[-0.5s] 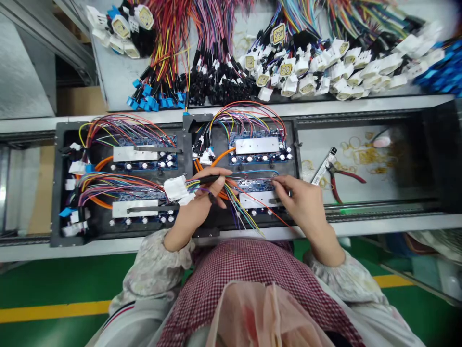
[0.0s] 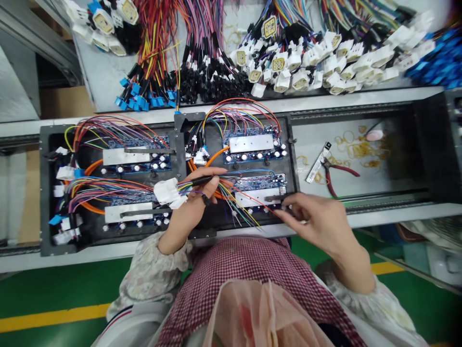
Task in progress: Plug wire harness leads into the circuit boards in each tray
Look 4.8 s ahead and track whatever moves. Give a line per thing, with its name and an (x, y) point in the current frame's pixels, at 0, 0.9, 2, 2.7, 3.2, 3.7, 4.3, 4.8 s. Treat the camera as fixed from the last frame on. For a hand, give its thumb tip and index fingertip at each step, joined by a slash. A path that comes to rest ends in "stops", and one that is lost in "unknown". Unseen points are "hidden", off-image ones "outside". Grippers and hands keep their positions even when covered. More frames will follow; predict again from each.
right hand: (275, 210)/(280, 208) (297, 182)/(294, 180) (283, 178)/(280, 177) (269, 190)/(265, 193) (260, 181)/(257, 180) (271, 189)/(278, 198) (274, 181)/(271, 180) (264, 184)/(260, 182)

